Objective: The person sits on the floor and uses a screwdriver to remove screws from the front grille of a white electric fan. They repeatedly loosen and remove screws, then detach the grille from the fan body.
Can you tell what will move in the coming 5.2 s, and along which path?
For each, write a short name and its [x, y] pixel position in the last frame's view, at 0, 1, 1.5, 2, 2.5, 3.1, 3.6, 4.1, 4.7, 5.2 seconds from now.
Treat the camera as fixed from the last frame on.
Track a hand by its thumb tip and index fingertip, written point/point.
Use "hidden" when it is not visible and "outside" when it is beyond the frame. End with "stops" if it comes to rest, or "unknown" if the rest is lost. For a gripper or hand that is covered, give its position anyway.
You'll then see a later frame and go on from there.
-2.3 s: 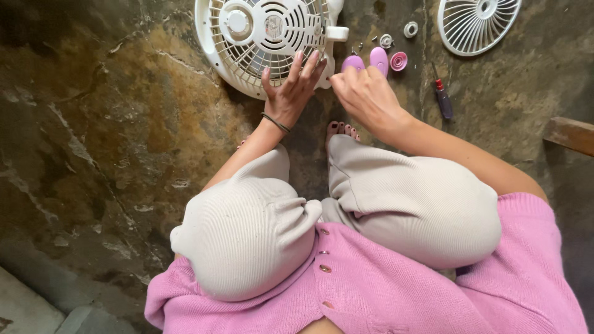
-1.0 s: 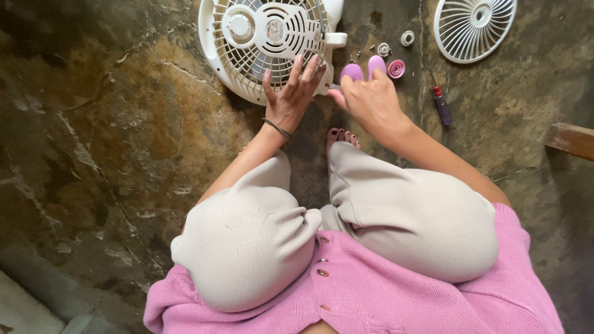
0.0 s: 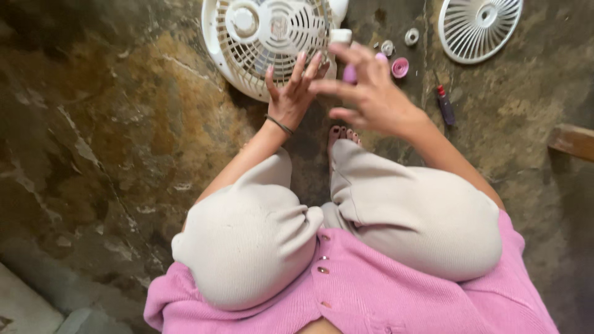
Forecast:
white electric fan body: [273, 33] [273, 33] [273, 33] [273, 33] [270, 39] [271, 40] [269, 38] [286, 35] [384, 49] [377, 48]
clear-handled screwdriver with red shaft: hidden hidden [341, 83] [344, 83] [386, 61] [387, 98] [382, 123] stops
left hand: [313, 81]/[322, 62] [314, 82]/[323, 61] [314, 84]/[323, 62] [314, 83]/[323, 63] [312, 83]/[323, 68] [312, 86]/[324, 67] [198, 39]/[204, 40] [230, 31]/[222, 22] [359, 124]/[368, 86] [356, 111]/[359, 72]
right hand: [340, 111]/[325, 93] [337, 105]/[336, 80] [342, 106]/[334, 77] [338, 102]/[339, 75] [380, 72]/[390, 62] [382, 91]/[394, 90] [377, 112]/[384, 98] [385, 24]/[361, 28] [404, 31]/[383, 32] [398, 26]/[381, 29]

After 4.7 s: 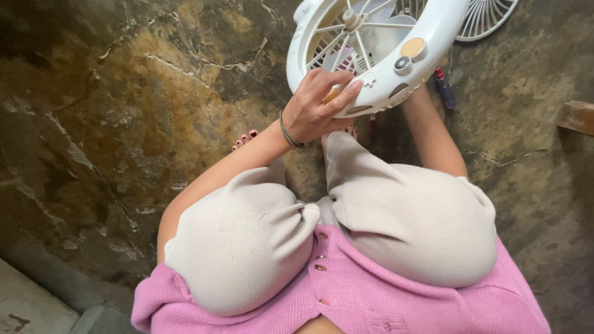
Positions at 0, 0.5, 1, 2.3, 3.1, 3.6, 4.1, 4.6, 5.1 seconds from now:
white electric fan body: [376, 39] [369, 38] [264, 13] [250, 29] [258, 26] [270, 35] stops
clear-handled screwdriver with red shaft: [372, 121] [372, 121] [372, 121] [372, 121] [391, 99] [390, 73] [369, 78] [363, 77] [360, 77]
left hand: [353, 121]/[358, 83] [349, 107]/[348, 68] unknown
right hand: [399, 15]/[376, 18] [392, 11]/[374, 15] outside [376, 133]/[387, 126] [378, 103]/[386, 93] [381, 77]/[403, 58] [364, 87]/[381, 74] [357, 88]/[371, 77] [344, 82]/[356, 71]

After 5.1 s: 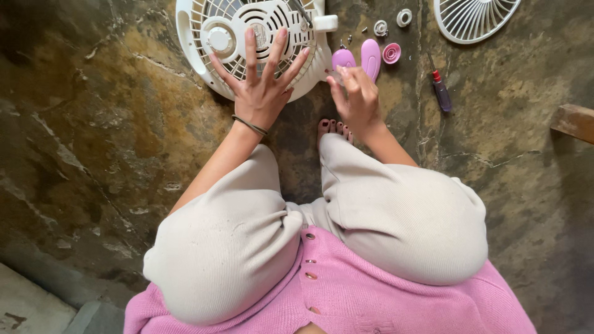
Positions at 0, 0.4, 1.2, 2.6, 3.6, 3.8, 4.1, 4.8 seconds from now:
clear-handled screwdriver with red shaft: [341, 77] [341, 76] hidden hidden hidden [337, 78] [337, 80] [362, 75]
right hand: [330, 80]/[341, 69] [333, 78]/[346, 70] [326, 80]/[344, 72] [327, 89]/[331, 73] [347, 95]/[327, 84] [331, 92]/[334, 71] [338, 104]/[323, 88] [343, 84]/[341, 69]

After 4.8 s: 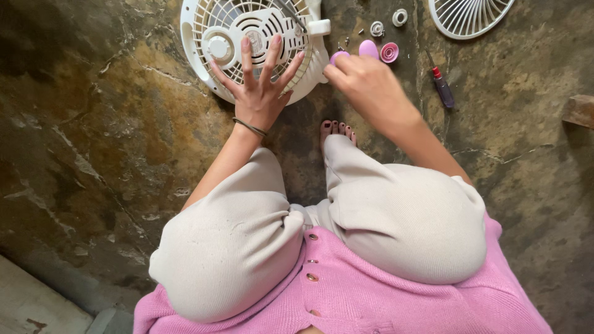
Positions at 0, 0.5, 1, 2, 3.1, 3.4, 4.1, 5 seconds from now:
clear-handled screwdriver with red shaft: [357, 73] [375, 69] [349, 77] [338, 80] [335, 79] [334, 78] hidden hidden
right hand: [339, 83]/[336, 68] [377, 68]/[385, 58] [347, 82]/[357, 69] [329, 85]/[336, 71] [339, 83]/[336, 77] [327, 95]/[331, 69] [335, 86]/[348, 70] [343, 96]/[331, 81]

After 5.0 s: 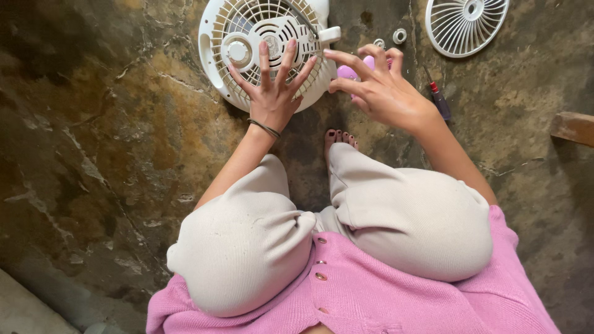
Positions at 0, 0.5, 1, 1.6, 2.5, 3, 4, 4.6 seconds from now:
clear-handled screwdriver with red shaft: hidden [342, 81] [342, 82] [347, 83] [355, 84] [344, 82] [341, 79] [361, 70]
left hand: [301, 91]/[313, 59] [298, 89]/[314, 58] [298, 89]/[314, 59] [291, 81]/[311, 61] [294, 79]/[309, 63] [290, 78]/[310, 61] [283, 76]/[313, 56] [278, 76]/[312, 59]
right hand: [352, 100]/[342, 84] [350, 82]/[352, 78] [357, 61]/[350, 80] [370, 42]/[374, 54] [356, 90]/[366, 81] [341, 86]/[347, 75] [341, 80]/[351, 77] [363, 72]/[375, 72]

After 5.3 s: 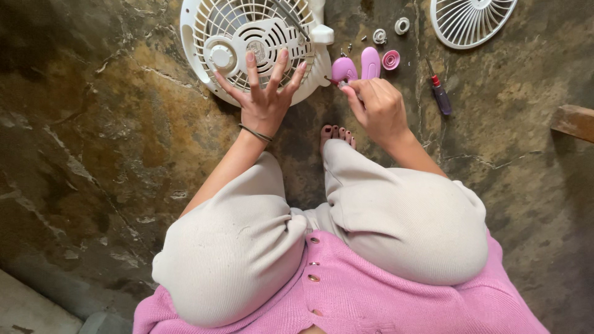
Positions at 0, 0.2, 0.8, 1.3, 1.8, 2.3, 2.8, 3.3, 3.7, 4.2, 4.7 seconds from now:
white electric fan body: [254, 45] [254, 45] [254, 47] [251, 45] [253, 44] [254, 46] [253, 40] [254, 37] [254, 31] [355, 50] [347, 56]
clear-handled screwdriver with red shaft: [343, 84] [334, 85] [317, 96] [321, 102] [324, 108] [334, 107] [344, 105] [385, 122] [387, 134] stops
left hand: [287, 71]/[300, 62] [281, 73]/[300, 61] [274, 74]/[304, 59] [274, 73]/[301, 58] [271, 74]/[303, 58] [277, 75]/[301, 59] [281, 81]/[301, 56] [182, 42]/[200, 50] [187, 35]/[186, 34] [334, 127]/[343, 113] [338, 132]/[343, 103]
right hand: [345, 90]/[353, 88] [335, 88]/[346, 88] [339, 101]/[333, 96] [337, 98]/[327, 85] [346, 102]/[331, 96] [346, 97]/[340, 86] [357, 93]/[360, 82] [391, 128]/[395, 120] [391, 67]/[384, 58] outside/[370, 8] outside/[370, 7]

